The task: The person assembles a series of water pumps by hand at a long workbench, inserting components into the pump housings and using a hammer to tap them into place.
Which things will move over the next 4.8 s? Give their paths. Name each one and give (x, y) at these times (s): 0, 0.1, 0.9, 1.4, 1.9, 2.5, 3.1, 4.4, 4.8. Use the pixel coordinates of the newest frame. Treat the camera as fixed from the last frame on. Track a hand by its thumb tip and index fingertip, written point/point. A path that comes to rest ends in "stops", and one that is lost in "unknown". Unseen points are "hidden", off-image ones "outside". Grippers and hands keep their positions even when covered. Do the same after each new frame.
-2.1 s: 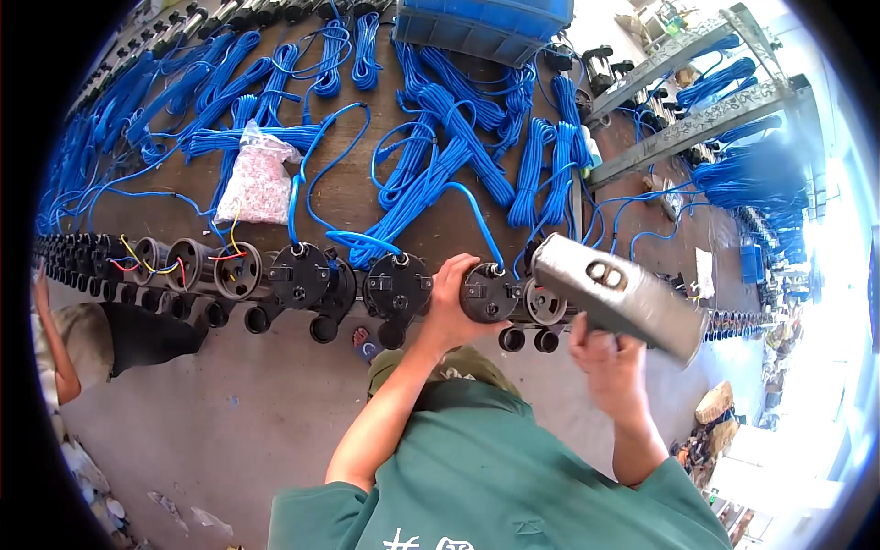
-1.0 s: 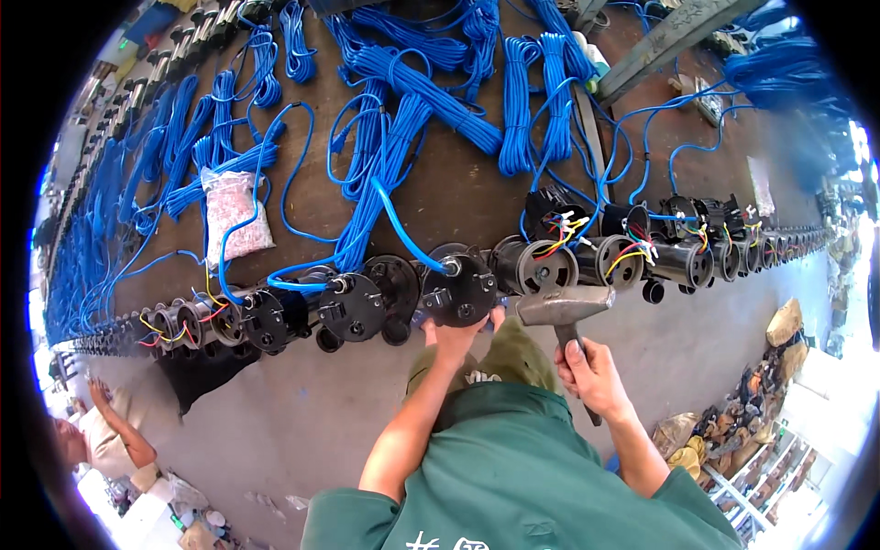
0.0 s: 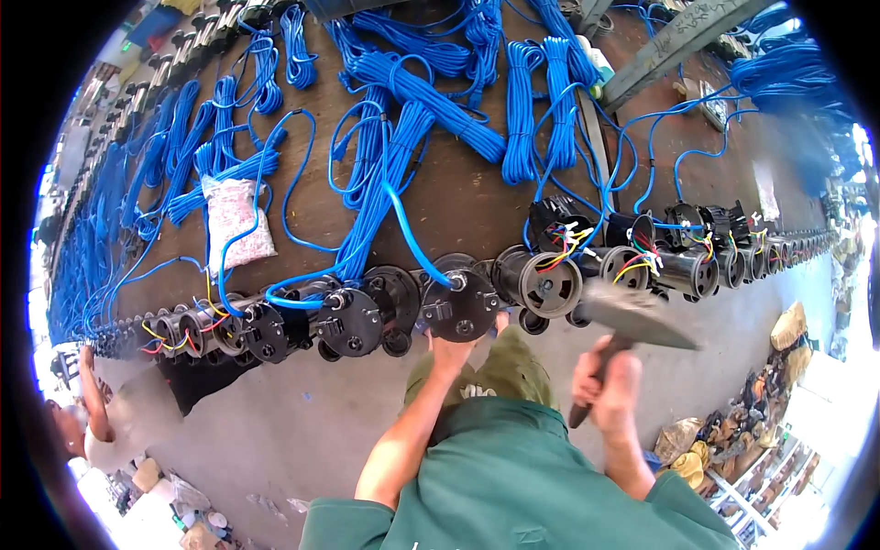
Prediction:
steel hammer with dark handle: (637, 319) (542, 334) (506, 367) (544, 375) (592, 314) (507, 354) (701, 272) (717, 269) (717, 269)
black pump cap with blue cable: (557, 223) (557, 223) (557, 223) (557, 223) (557, 223) (557, 223) (557, 223) (577, 204) (571, 220)
left hand: (480, 322)/(472, 313) (480, 323)/(472, 311) (483, 332)/(471, 307) (474, 349)/(458, 320) (486, 345)/(467, 306) (496, 310)/(427, 272) (511, 329)/(465, 327) (578, 260)/(562, 227) (567, 266)/(549, 241)
right hand: (605, 351)/(577, 375) (565, 361)/(552, 384) (521, 382)/(532, 375) (551, 388)/(554, 381) (568, 348)/(571, 369) (495, 380)/(518, 363) (694, 298)/(707, 299) (590, 179)/(565, 184) (585, 199)/(563, 200)

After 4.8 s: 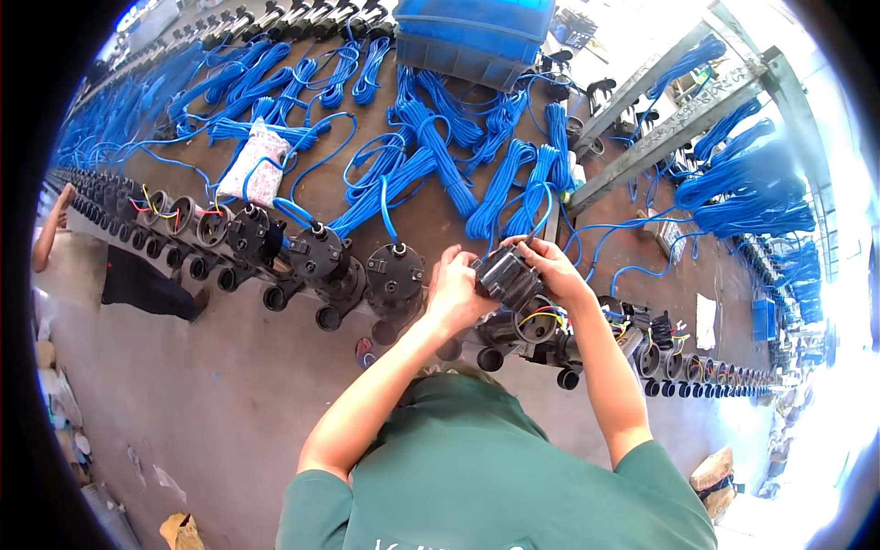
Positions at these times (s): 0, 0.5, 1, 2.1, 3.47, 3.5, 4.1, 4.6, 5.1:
steel hammer with dark handle: (628, 344) (628, 344) (628, 344) (628, 340) (523, 304) (523, 303) (553, 316) (564, 354) (598, 348)
black pump cap with blue cable: (507, 278) (494, 294) (475, 292) (458, 313) (483, 296) (484, 298) (463, 308) (437, 336) (432, 336)
left hand: (491, 302)/(483, 279) (462, 328)/(462, 304) (485, 299)/(467, 265) (470, 304)/(463, 276) (495, 319)/(472, 268) (494, 319)/(470, 268) (465, 342)/(437, 292) (454, 365)/(446, 343) (447, 366)/(441, 344)
right hand: (518, 244)/(503, 245) (507, 264)/(498, 260) (485, 280)/(485, 264) (590, 365)/(593, 365) (539, 330)/(547, 332) (535, 329)/(543, 333) (545, 344)/(545, 351) (551, 375)/(549, 398) (561, 373)/(553, 396)

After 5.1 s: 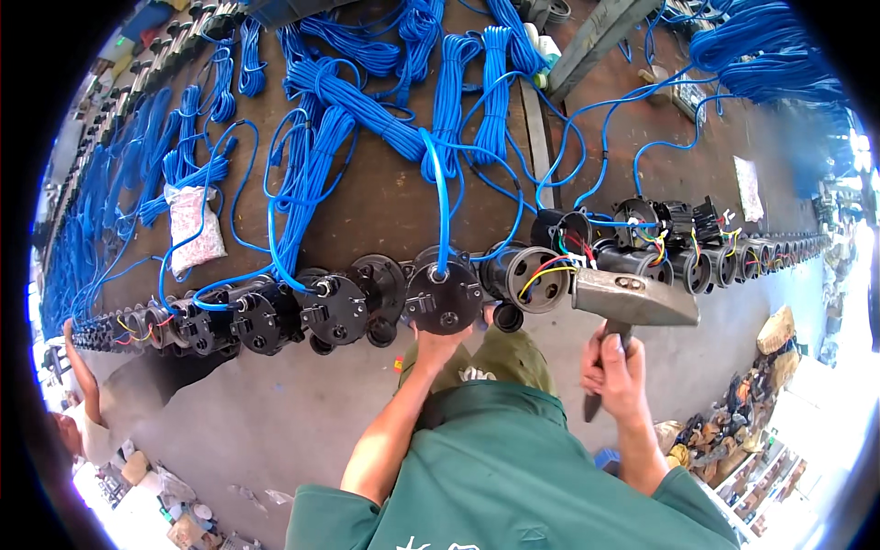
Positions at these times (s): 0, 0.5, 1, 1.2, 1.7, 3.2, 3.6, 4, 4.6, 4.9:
steel hammer with dark handle: (633, 301) (601, 323) (556, 319) (601, 310) (500, 307) (709, 270) stops
black pump cap with blue cable: (560, 231) (560, 231) (560, 231) (560, 231) (560, 231) (554, 205) (562, 212) (578, 214) (556, 234) (569, 228)
left hand: (469, 324)/(456, 300) (461, 342)/(439, 315) (467, 326)/(450, 299) (467, 339)/(431, 301) (479, 305)/(417, 262) (544, 222)/(549, 175) (572, 269)/(562, 216) (577, 263)/(550, 248) (558, 283)/(530, 264) (557, 287)/(520, 249)
right hand: (589, 342)/(584, 368) (579, 359)/(583, 382) (541, 354)/(545, 372) (574, 346)/(579, 367) (509, 347)/(534, 337) (662, 247)/(643, 234) (576, 185)/(561, 191) (593, 185)/(572, 179) (574, 191)/(554, 183) (575, 187)/(563, 178)

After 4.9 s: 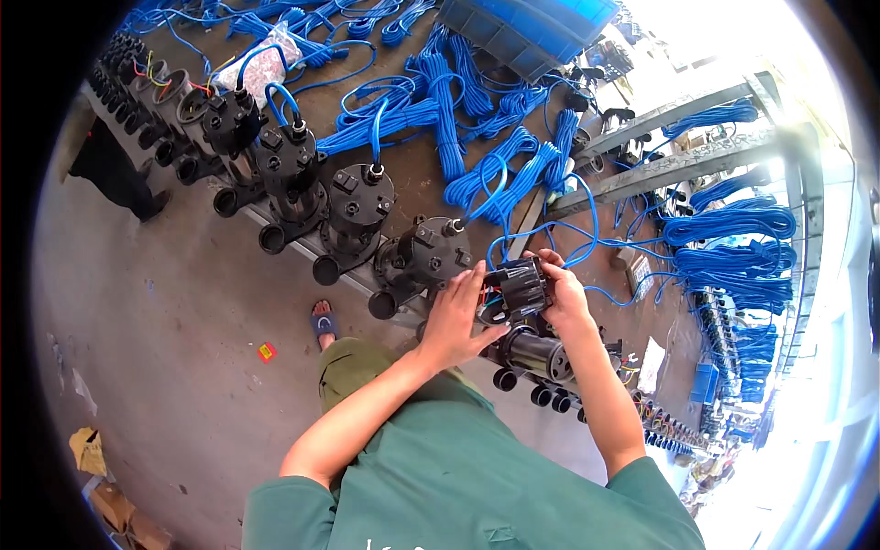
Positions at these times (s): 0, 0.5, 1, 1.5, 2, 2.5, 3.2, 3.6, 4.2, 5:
steel hammer with dark handle: (608, 376) (608, 376) (608, 376) (608, 376) (591, 389) (540, 358) (550, 357) (574, 337) (615, 365) (628, 347)
black pump cap with blue cable: (521, 287) (510, 296) (483, 294) (467, 299) (470, 306) (471, 307) (468, 307) (479, 307) (491, 315) (493, 313)
left hand: (496, 318)/(488, 273) (483, 324)/(466, 271) (479, 291)/(477, 266) (486, 302)/(491, 271) (486, 307)/(494, 275) (489, 308)/(496, 277) (487, 308)/(497, 276) (492, 315)/(504, 269) (497, 336)/(511, 275) (500, 334)/(513, 277)
right hand: (543, 260)/(539, 251) (543, 260)/(533, 258) (512, 260)/(506, 253) (593, 320)/(594, 306) (602, 409)/(610, 394) (533, 390)/(537, 390) (542, 383)/(551, 379) (555, 374)/(557, 376) (558, 370)/(557, 368) (590, 361)/(570, 376)

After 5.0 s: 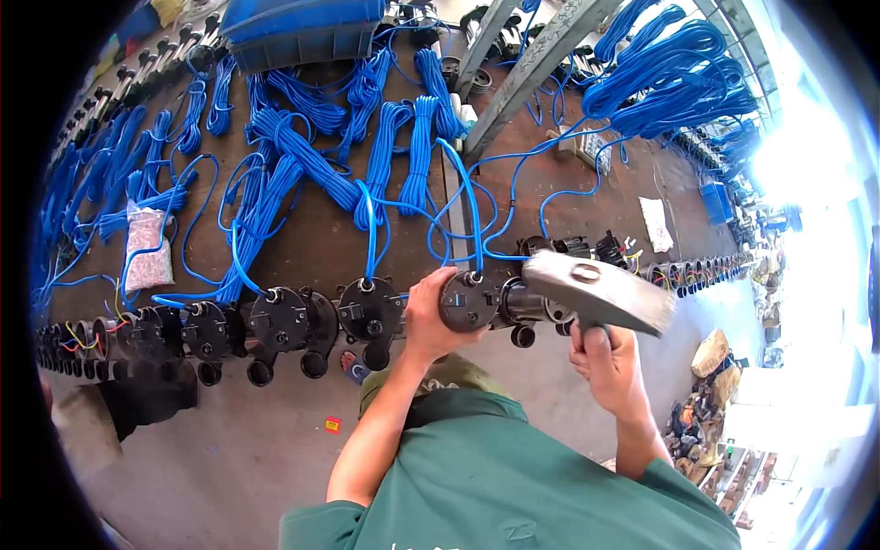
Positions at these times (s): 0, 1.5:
steel hammer with dark handle: (598, 293) (508, 374)
black pump cap with blue cable: (467, 301) (425, 330)
left hand: (483, 322)/(458, 268) (449, 351)/(431, 334)
right hand: (566, 325)/(559, 341) (519, 390)/(520, 379)

